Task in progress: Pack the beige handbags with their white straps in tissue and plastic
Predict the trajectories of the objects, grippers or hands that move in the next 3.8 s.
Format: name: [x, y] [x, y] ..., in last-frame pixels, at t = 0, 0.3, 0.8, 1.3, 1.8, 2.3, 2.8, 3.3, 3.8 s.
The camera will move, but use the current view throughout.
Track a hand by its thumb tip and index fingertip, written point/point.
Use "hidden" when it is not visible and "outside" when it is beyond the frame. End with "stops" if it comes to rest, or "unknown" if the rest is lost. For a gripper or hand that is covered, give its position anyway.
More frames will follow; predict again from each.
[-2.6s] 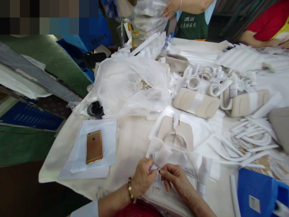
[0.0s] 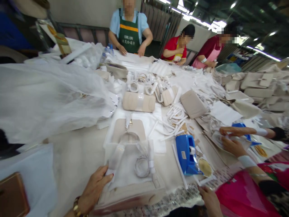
left hand: [114, 173]/[115, 174] [112, 176]/[114, 176] [113, 176]/[114, 175] [113, 176]/[111, 177] [112, 177]/[116, 172] [110, 176]/[115, 171] [113, 177]/[114, 174] [113, 179]/[111, 163] [108, 179]/[109, 169]

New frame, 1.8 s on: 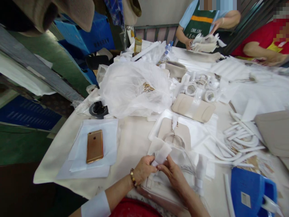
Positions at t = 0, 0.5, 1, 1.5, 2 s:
left hand: [157, 170]/[160, 167] [157, 168]/[159, 165] [158, 170]/[158, 168] [156, 171]/[156, 156] [152, 169]/[152, 159]
right hand: [158, 165]/[158, 157] [162, 164]/[160, 149] [155, 164]/[160, 172] [155, 161]/[155, 159] [202, 188]/[203, 186]

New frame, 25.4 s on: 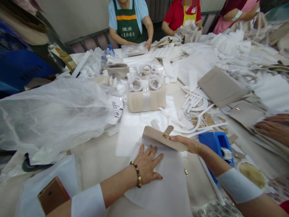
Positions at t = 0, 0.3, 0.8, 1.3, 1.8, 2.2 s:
translucent white tissue sheet: [160, 181] [158, 182] [159, 183] [157, 181] [156, 176] [156, 174]
left hand: [164, 178]/[163, 155] [158, 182]/[163, 152] [157, 182]/[167, 152] [147, 165]/[150, 146] [144, 167]/[148, 148] [144, 167]/[148, 149]
right hand: [170, 138]/[163, 142] [169, 139]/[160, 141] [179, 138]/[181, 130] [167, 156]/[166, 152] [166, 156]/[166, 153] [168, 154]/[168, 154]

